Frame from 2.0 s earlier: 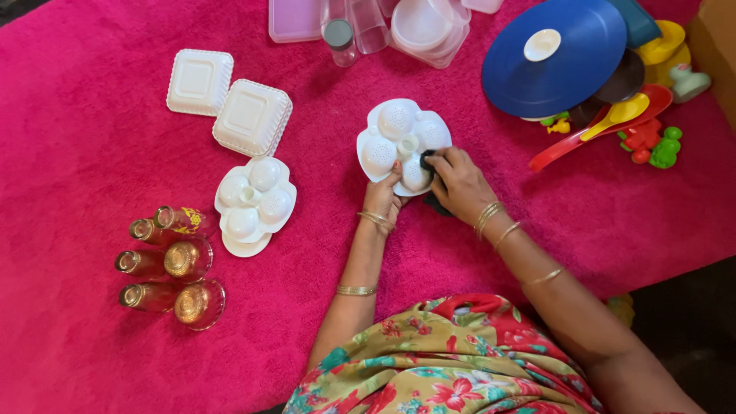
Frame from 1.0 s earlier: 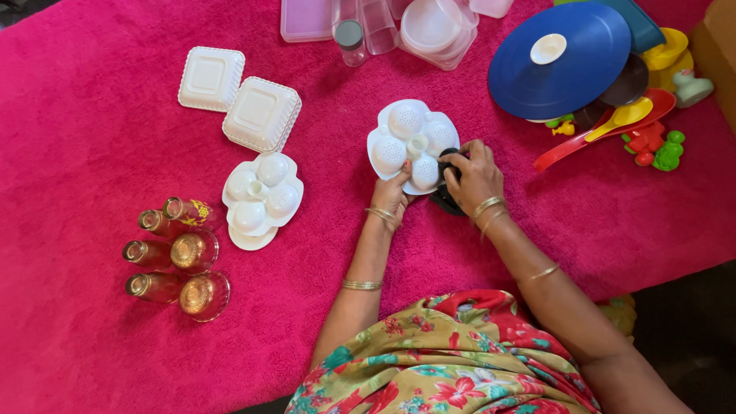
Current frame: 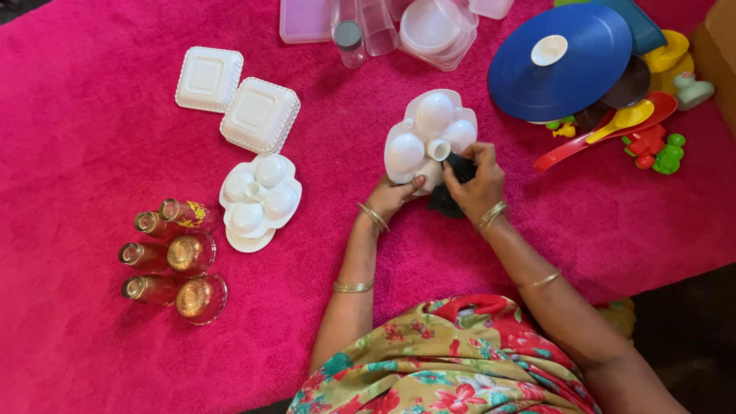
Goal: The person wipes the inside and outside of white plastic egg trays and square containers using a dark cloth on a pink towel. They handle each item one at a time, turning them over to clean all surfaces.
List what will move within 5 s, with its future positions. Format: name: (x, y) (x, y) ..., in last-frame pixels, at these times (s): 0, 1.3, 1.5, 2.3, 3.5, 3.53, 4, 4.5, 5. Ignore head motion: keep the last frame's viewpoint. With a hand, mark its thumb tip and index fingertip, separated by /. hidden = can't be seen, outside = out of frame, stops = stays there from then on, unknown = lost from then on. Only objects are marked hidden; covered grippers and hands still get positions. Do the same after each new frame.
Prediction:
white plastic egg tray: (432, 143) (432, 137) (433, 139) (432, 139) (432, 176) stops
dark cloth: (453, 184) (437, 175) (432, 173) (461, 183) (438, 173) (439, 173) (438, 165) (434, 176) (459, 167)
left hand: (423, 178)/(424, 166) (416, 191)/(423, 172) (421, 194)/(427, 173) (427, 192)/(429, 170) (397, 158)/(410, 149) (397, 159)/(410, 149) (409, 161)/(419, 149) (406, 165)/(412, 146) (411, 168)/(413, 146)
right hand: (447, 166)/(469, 152) (420, 194)/(419, 184) (428, 183)/(430, 167) (472, 156)/(481, 148) (431, 190)/(428, 175) (432, 188)/(428, 173) (436, 173)/(439, 160) (425, 185)/(439, 169) (455, 155)/(464, 152)

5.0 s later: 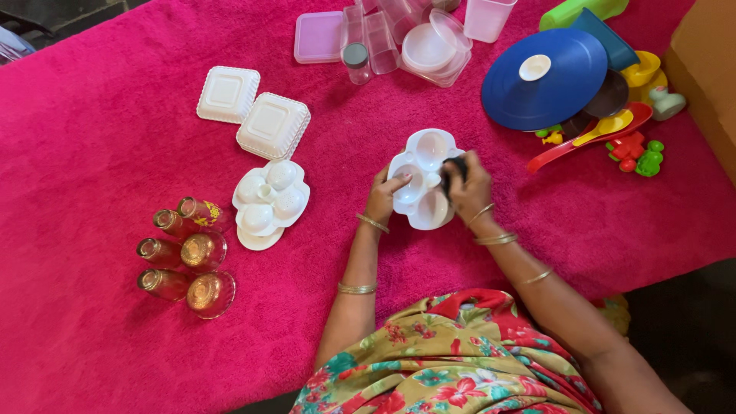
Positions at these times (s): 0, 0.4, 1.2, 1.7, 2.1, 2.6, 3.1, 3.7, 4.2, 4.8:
white plastic egg tray: (429, 179) (429, 179) (430, 182) (407, 174) (410, 175) (409, 176) (413, 176) (414, 176) (415, 177) (415, 169)
dark cloth: (453, 173) (448, 159) (446, 172) (429, 171) (431, 181) (426, 180) (446, 161) (442, 159) (446, 163) (404, 223)
left hand: (408, 174)/(410, 154) (405, 166)/(419, 155) (404, 176)/(416, 161) (372, 162)/(393, 157) (374, 163)/(394, 160) (376, 164)/(394, 162) (381, 164)/(398, 163) (387, 167)/(398, 163) (386, 166)/(397, 163) (374, 163)/(389, 160)
right hand: (448, 161)/(457, 159) (440, 162)/(460, 155) (448, 149)/(449, 145) (412, 208)/(430, 162) (417, 196)/(433, 173) (413, 194)/(426, 166) (450, 158)/(455, 138) (445, 173)/(435, 148) (448, 176)/(448, 148) (409, 225)/(409, 206)

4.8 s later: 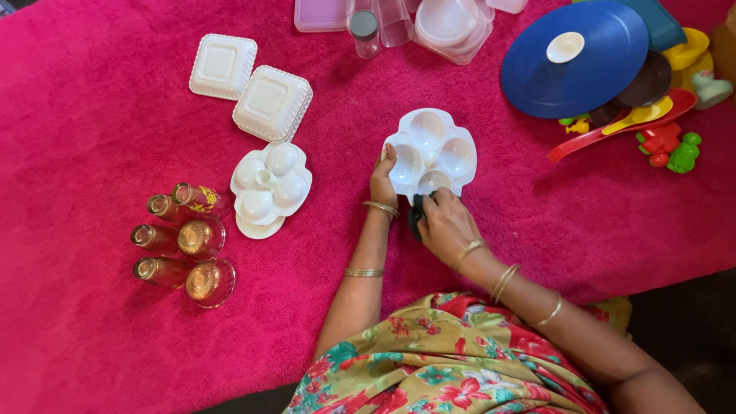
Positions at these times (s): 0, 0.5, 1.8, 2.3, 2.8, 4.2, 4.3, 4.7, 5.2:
white plastic egg tray: (430, 156) (435, 164) (442, 166) (440, 166) (435, 165) (479, 134) (483, 140) (451, 161) (433, 162)
dark cloth: (417, 215) (404, 163) (411, 204) (429, 203) (413, 201) (530, 164) (546, 157) (532, 162) (471, 151)
left hand: (387, 149)/(403, 146) (354, 153)/(405, 146) (389, 144)/(414, 140) (391, 145)/(405, 140) (379, 143)/(411, 144) (437, 168)/(415, 140) (447, 172)/(418, 139) (423, 156)/(421, 148) (417, 155)/(408, 145)
right hand: (422, 218)/(424, 197) (391, 207)/(390, 166) (409, 204)/(415, 191) (421, 212)/(432, 191) (424, 208)/(404, 192) (497, 150)/(502, 138) (527, 139)/(519, 129) (506, 140)/(506, 159) (458, 166)/(464, 128)

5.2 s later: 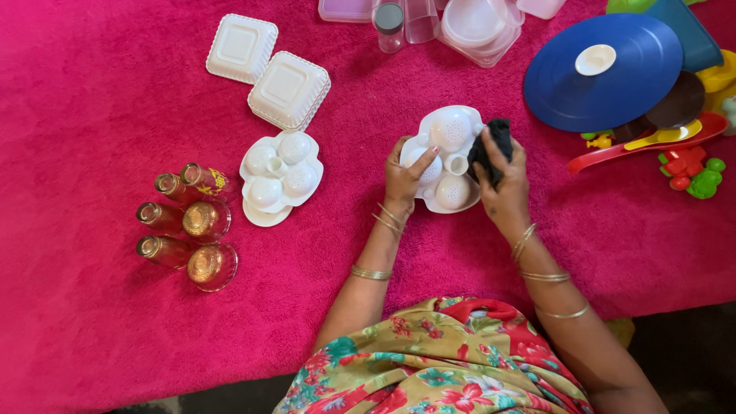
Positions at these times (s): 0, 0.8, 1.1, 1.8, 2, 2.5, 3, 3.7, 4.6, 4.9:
white plastic egg tray: (450, 160) (455, 168) (459, 172) (367, 186) (306, 211) (306, 217) stops
dark cloth: (491, 152) (506, 161) (511, 163) (495, 168) (492, 171) (472, 177) (464, 181) (464, 177) stops
stack of white square containers: (289, 91) (289, 91) (289, 91) (289, 91) (289, 91) (289, 91) (305, 90) (429, 100) (449, 107) (449, 107)
white square container: (241, 48) (241, 48) (241, 48) (241, 48) (241, 48) (241, 48) (241, 48) (241, 48) (255, 49) (260, 37)
left hand: (433, 151)/(425, 140) (437, 155)/(428, 144) (441, 158)/(431, 147) (334, 155)/(340, 149) (271, 178)/(274, 181) (282, 156)/(261, 149) (327, 121)/(271, 79) (427, 146)/(403, 76) (266, 63)/(216, 59) (247, 41)/(234, 46)
right hand: (475, 166)/(487, 127) (493, 156)/(497, 143) (503, 146)/(503, 144) (476, 163)/(497, 153) (473, 168)/(495, 157) (469, 166)/(487, 154) (465, 167)/(480, 163) (466, 163)/(481, 159) (465, 159)/(478, 155) (471, 159)/(480, 156)

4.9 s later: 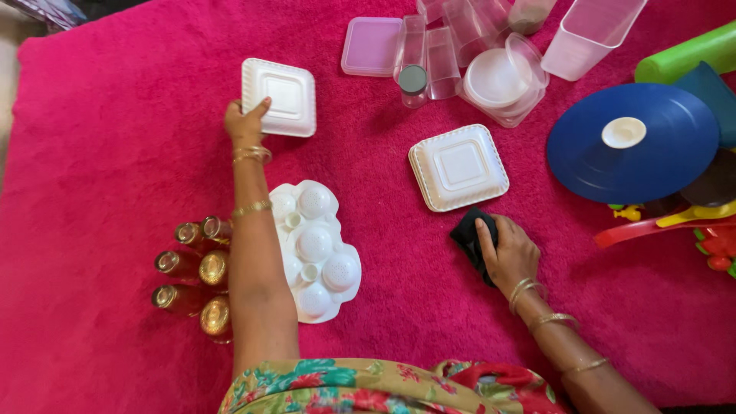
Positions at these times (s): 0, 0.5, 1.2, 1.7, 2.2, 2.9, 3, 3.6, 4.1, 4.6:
dark cloth: (474, 237) (520, 241) (469, 248) (462, 257) (464, 254) (482, 235) (463, 248) (486, 222) (453, 247) (454, 250)
white square container: (279, 98) (457, 217) (483, 268) (482, 247) (472, 247) (469, 246) (474, 246) (460, 248) (462, 239) (461, 235)
left hand: (268, 96)/(256, 100) (421, 193)/(424, 195) (443, 224)/(456, 218) (434, 212)/(448, 214) (434, 209)/(445, 210) (451, 216)/(465, 206) (448, 213)/(463, 208) (441, 214)/(449, 205) (431, 206)/(442, 200) (429, 204)/(438, 199)
right hand: (481, 223)/(490, 219) (547, 230)/(555, 215) (470, 262)/(475, 238) (458, 271)/(456, 259) (453, 264)/(456, 259) (469, 246)/(472, 234) (457, 253)/(457, 244) (476, 239)/(478, 225) (452, 256)/(451, 235) (449, 258)/(449, 251)

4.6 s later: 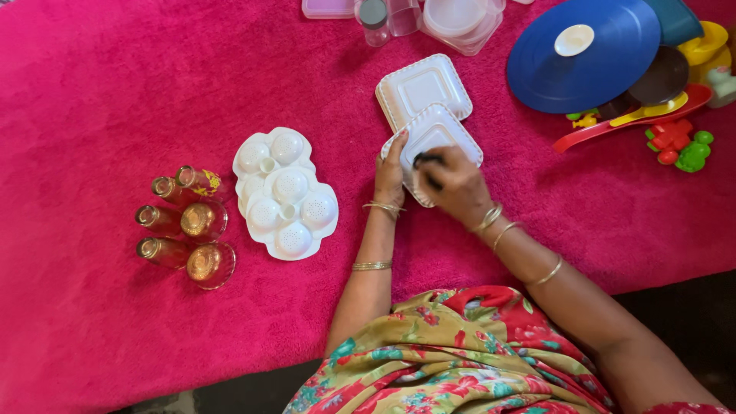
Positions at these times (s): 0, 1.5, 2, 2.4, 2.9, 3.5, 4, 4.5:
dark cloth: (428, 166) (461, 130) (456, 143) (463, 146) (445, 155) (428, 172) (425, 178) (426, 169)
right hand: (423, 175)/(422, 167) (450, 135)/(452, 127) (446, 145)/(457, 128) (455, 138)/(467, 128) (441, 151)/(452, 142) (417, 178)/(426, 174) (414, 184)/(426, 174) (415, 184)/(428, 171)

